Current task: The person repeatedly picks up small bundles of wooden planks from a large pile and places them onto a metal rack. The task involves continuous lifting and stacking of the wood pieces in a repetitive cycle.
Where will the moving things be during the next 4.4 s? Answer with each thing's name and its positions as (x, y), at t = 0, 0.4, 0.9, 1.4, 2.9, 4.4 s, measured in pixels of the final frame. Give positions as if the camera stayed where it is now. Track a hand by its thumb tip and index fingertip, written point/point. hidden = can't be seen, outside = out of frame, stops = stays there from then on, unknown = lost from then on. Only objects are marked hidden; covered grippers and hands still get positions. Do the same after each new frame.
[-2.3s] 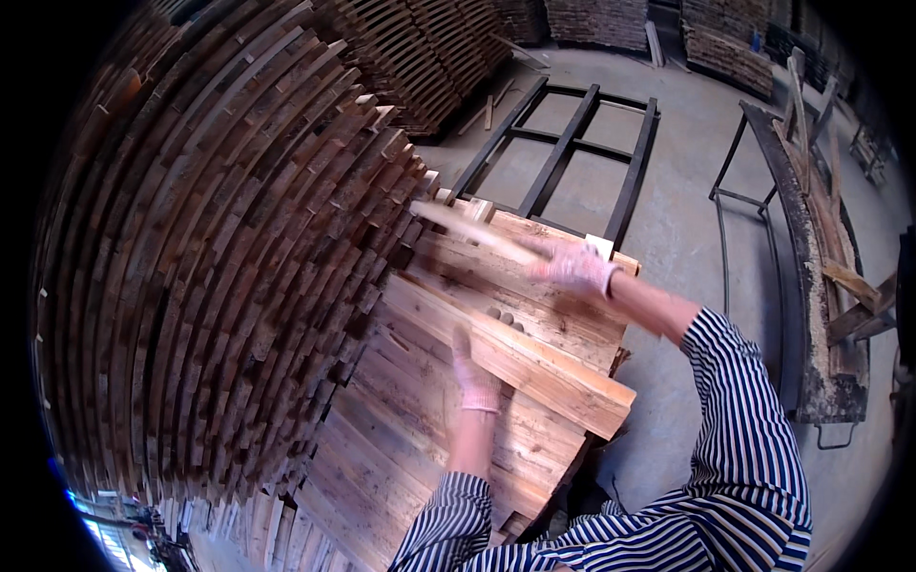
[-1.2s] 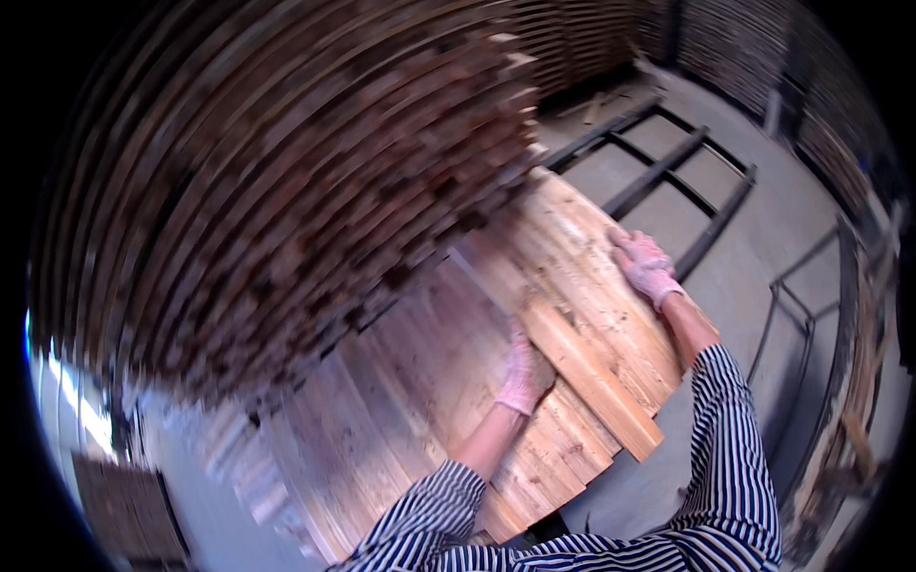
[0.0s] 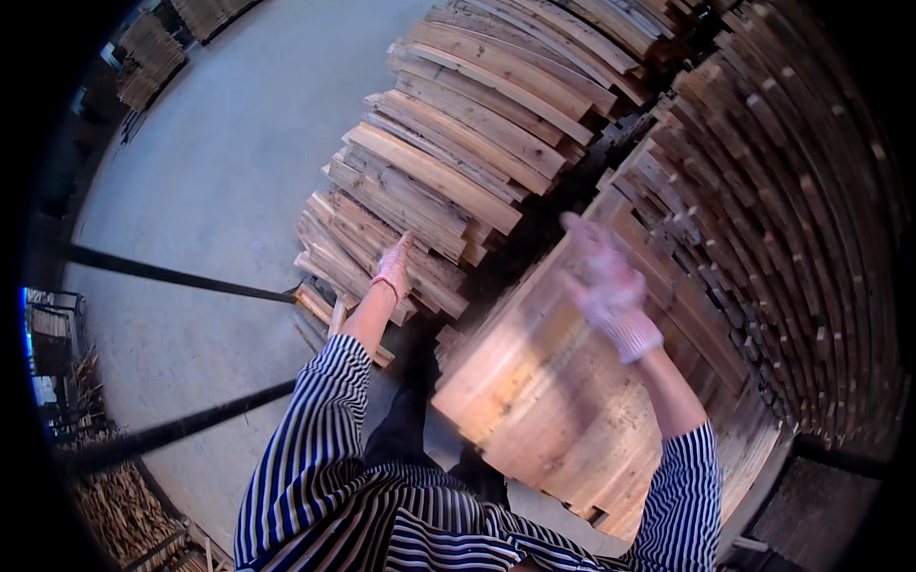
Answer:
light orange wooden plank: (432, 177) (408, 157) (360, 179) (396, 143) (725, 431) (735, 413)
yellowish wooden plank: (398, 207) (385, 200) (385, 218) (377, 160) (626, 409) (559, 437)
left hand: (409, 231)/(403, 244) (418, 186)/(404, 231) (393, 224)/(412, 225) (370, 180)/(402, 177) (595, 458)/(615, 389) (559, 471)/(593, 434)
right hand: (560, 279)/(570, 221) (493, 237)/(491, 190) (418, 254)/(443, 229) (425, 271)/(434, 240) (726, 479)/(752, 449) (725, 411)/(757, 372)

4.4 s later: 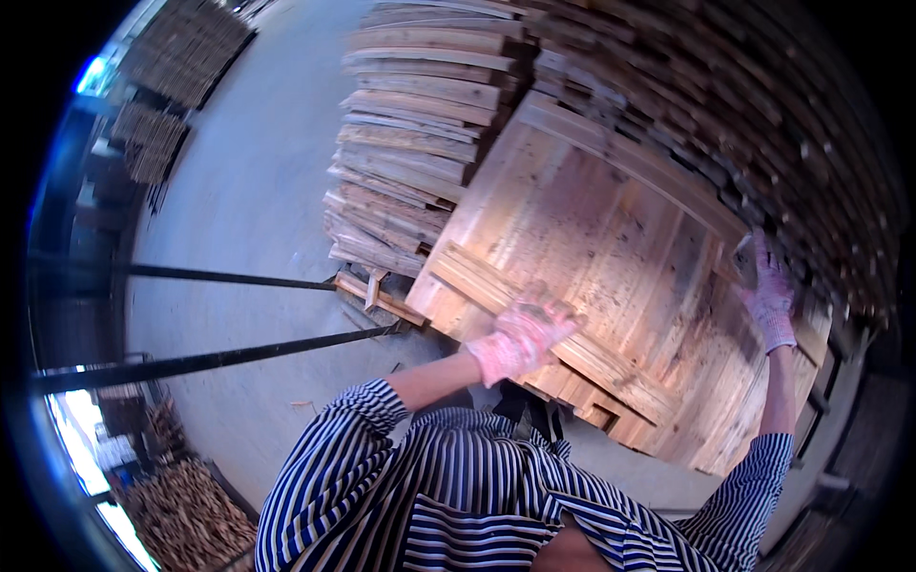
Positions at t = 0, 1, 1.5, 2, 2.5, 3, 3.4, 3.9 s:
yellowish wooden plank: (551, 332) (551, 331) (550, 330) (550, 330) (550, 330) (550, 330) (550, 330) (574, 338)
rough tan wooden plank: (394, 193) (399, 138) (387, 161) (368, 156) (304, 46) (683, 43) (751, 422) (743, 420)
brownish wooden plank: (386, 217) (393, 167) (369, 167) (365, 167) (304, 80) (530, 62) (687, 237) (634, 244)
left hand: (552, 364)/(578, 319) (417, 171)/(418, 181) (386, 174)/(404, 177) (371, 172)/(381, 181) (328, 98)/(367, 83) (540, 131)/(562, 83) (621, 238)/(640, 182) (545, 358)/(582, 309)
right hand: (745, 285)/(761, 226) (468, 153)/(496, 157) (432, 196)/(444, 212) (354, 208)/(396, 182) (401, 197)/(436, 92) (589, 219)/(663, 115) (747, 429)/(761, 384) (736, 434)/(753, 396)

